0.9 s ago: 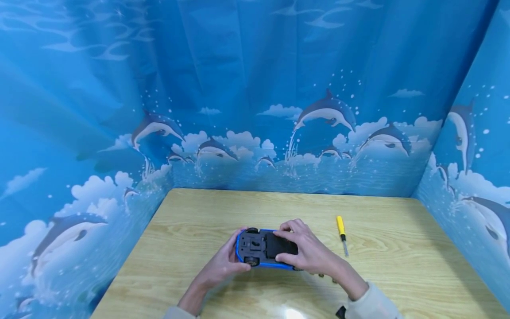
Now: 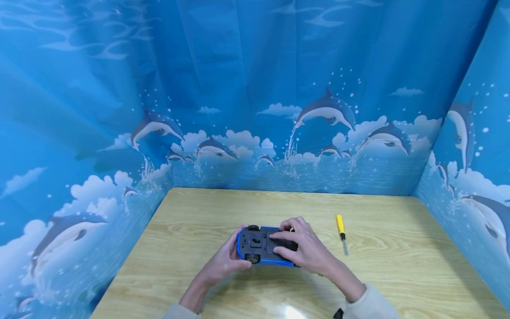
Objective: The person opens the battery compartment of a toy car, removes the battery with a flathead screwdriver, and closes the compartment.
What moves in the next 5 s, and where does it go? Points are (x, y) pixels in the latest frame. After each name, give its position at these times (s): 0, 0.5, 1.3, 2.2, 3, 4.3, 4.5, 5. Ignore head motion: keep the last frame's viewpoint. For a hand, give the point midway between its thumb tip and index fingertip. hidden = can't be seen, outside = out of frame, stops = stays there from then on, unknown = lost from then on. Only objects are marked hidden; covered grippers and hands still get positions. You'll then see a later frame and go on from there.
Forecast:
right hand: (271, 244) (271, 242) (284, 235) (306, 235) (306, 247) stops

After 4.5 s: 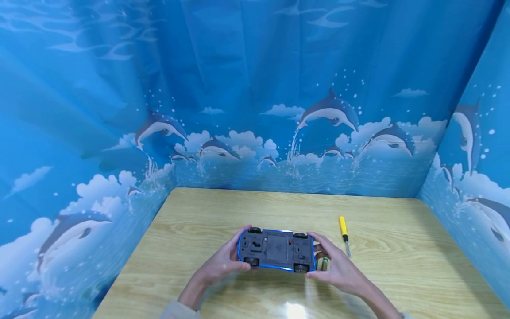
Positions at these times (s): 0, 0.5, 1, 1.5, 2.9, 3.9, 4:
blue toy car: (277, 250) (277, 249) (277, 248) (276, 248) (279, 240) stops
left hand: (248, 246) (248, 237) (252, 238) (251, 237) (249, 231) stops
right hand: (306, 254) (306, 252) (306, 253) (307, 245) (308, 241) (306, 247) (306, 248)

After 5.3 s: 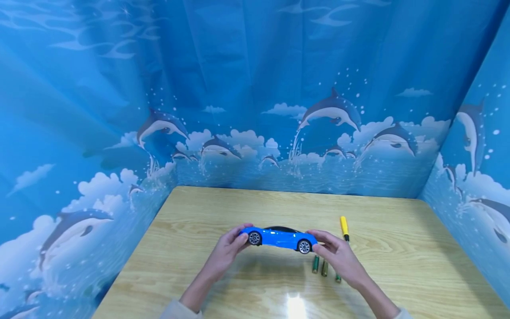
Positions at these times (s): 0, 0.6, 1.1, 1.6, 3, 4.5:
blue toy car: (279, 239) (278, 239) (278, 243) (277, 247) (276, 250) (273, 256)
left hand: (250, 230) (249, 230) (247, 231) (248, 237) (249, 243) (249, 252)
right hand: (310, 239) (308, 239) (309, 242) (306, 246) (302, 252) (297, 260)

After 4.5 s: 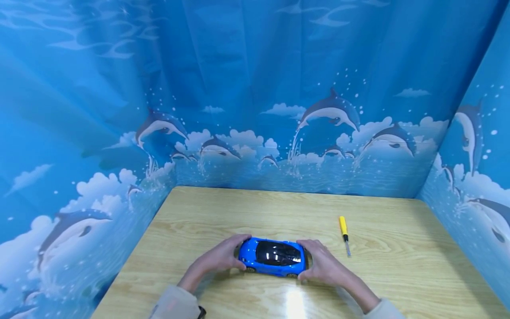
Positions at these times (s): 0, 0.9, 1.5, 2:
left hand: (248, 253) (245, 243) (230, 229) (216, 227)
right hand: (296, 260) (298, 249) (324, 233) (350, 235)

